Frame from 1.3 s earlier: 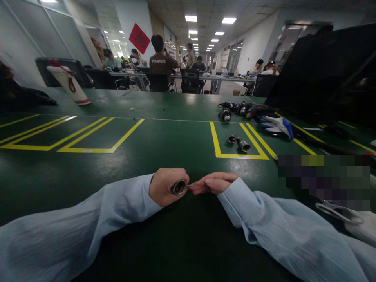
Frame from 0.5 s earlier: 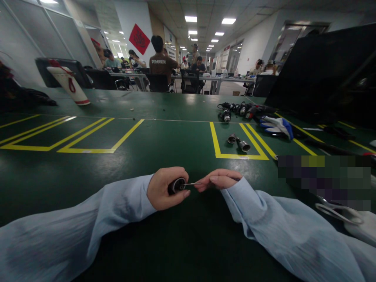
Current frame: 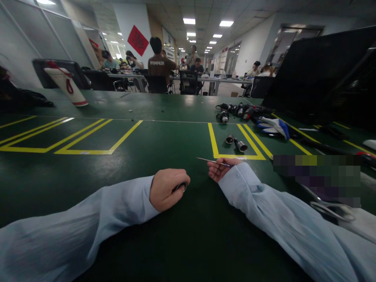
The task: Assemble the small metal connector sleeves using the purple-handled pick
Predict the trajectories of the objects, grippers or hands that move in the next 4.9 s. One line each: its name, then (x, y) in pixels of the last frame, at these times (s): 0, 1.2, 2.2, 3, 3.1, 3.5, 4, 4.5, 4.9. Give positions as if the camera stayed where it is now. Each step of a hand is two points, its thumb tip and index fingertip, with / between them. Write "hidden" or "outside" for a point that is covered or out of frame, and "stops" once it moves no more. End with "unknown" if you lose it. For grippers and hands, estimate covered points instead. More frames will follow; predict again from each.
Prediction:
black and silver connector sleeve: (182, 186) (203, 216) (193, 212) (176, 192) (175, 188) (175, 180) (188, 207) (190, 196) (191, 187)
purple-handled pick: (219, 163) (223, 156) (223, 156) (191, 269) outside (207, 212) (252, 207) (243, 202) (239, 198)
tiny metal nut: hidden hidden hidden hidden hidden hidden (222, 225) (220, 224) (201, 191)
left hand: (182, 187)/(186, 191) (231, 279)/(222, 269) outside/(227, 263) (177, 198)/(186, 189) (177, 193)/(185, 184) (179, 185)/(182, 173) (190, 216)/(199, 197) (192, 209)/(197, 186) (194, 196)/(197, 178)
right hand: (218, 160)/(219, 161) (221, 152)/(222, 155) (222, 150)/(219, 153) unknown

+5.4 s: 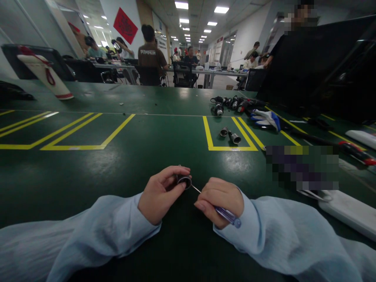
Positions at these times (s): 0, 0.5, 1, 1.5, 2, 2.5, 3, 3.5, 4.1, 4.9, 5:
purple-handled pick: (216, 207) (223, 203) (228, 190) (222, 187) (222, 205) (215, 217) (214, 226) (214, 227) (236, 182) (227, 180) (233, 176)
tiny metal nut: (208, 194) (208, 194) (208, 194) (208, 194) (208, 194) (208, 194) (208, 194) (208, 194) (208, 194) (201, 197) (199, 186)
left hand: (187, 185)/(189, 173) (185, 186)/(189, 178) (187, 188)/(191, 177) (188, 189)/(188, 172) (190, 191)/(190, 175) (186, 191)/(192, 180) (187, 190)/(195, 184) (185, 190)/(194, 183) (189, 186)/(195, 174) (190, 181)/(194, 168) (190, 182)/(193, 168)
right hand: (198, 204)/(199, 211) (206, 194)/(209, 214) (206, 183)/(221, 210) (214, 169)/(220, 197) (206, 201)/(204, 212) (197, 214)/(198, 219) (195, 222)/(199, 224) (195, 224)/(198, 226) (216, 173)/(228, 197) (226, 160)/(229, 185) (230, 159)/(231, 185)

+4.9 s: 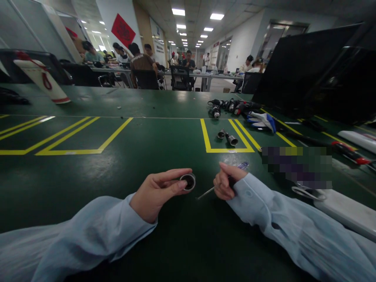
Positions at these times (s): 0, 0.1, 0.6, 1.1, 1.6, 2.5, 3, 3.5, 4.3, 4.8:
black and silver connector sleeve: (187, 182) (187, 182) (188, 184) (186, 187) (186, 187) (181, 178) (162, 152) (164, 157) (165, 168) (166, 172)
purple-handled pick: (224, 182) (229, 177) (223, 209) (216, 217) (213, 224) (218, 226) (199, 155) (190, 157) (186, 165) (188, 168)
tiny metal nut: (198, 199) (196, 188) hidden hidden hidden hidden hidden hidden hidden hidden
left hand: (188, 184)/(191, 171) (188, 184)/(191, 171) (189, 188)/(191, 173) (189, 189)/(191, 178) (188, 187)/(191, 179) (186, 185)/(187, 170) (168, 157)/(166, 146) (175, 163)/(169, 158) (173, 168)/(169, 170) (172, 169)/(170, 172)
right hand: (222, 162)/(226, 187) (226, 161)/(227, 187) (207, 205)/(204, 213) (198, 214)/(199, 218) (195, 220)/(199, 222) (202, 224)/(201, 223) (199, 148)/(194, 155) (189, 153)/(190, 158) (184, 159)/(183, 168) (183, 165)/(180, 173)

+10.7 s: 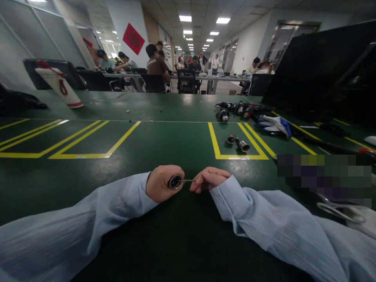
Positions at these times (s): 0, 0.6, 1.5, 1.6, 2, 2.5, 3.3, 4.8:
purple-handled pick: (201, 181) (202, 182) (201, 180) (202, 179) (202, 182) (207, 185) stops
right hand: (201, 173)/(198, 185) (200, 175)/(198, 187) (201, 173)/(198, 185) (202, 174)/(198, 185) (201, 176)/(198, 187) (201, 180)/(196, 192) (200, 179)/(196, 192) (197, 181)/(196, 193)

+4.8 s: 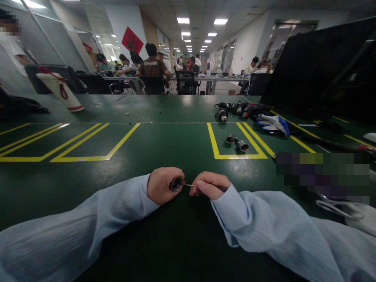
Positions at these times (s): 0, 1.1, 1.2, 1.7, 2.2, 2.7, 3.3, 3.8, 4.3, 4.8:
black and silver connector sleeve: (176, 184) (173, 182) (173, 181) (173, 180) (173, 182) (172, 181) (174, 181) (174, 183) (174, 181) (171, 178)
purple-handled pick: (204, 187) (203, 184) (201, 183) (199, 180) stops
right hand: (195, 182)/(193, 194) (197, 179)/(193, 189) (198, 178)/(193, 188) (200, 175)/(195, 184) (199, 174)/(196, 184) (200, 173)/(197, 182) (198, 173)/(198, 183) (198, 173)/(197, 183) (199, 175)/(198, 187) (200, 174)/(196, 183)

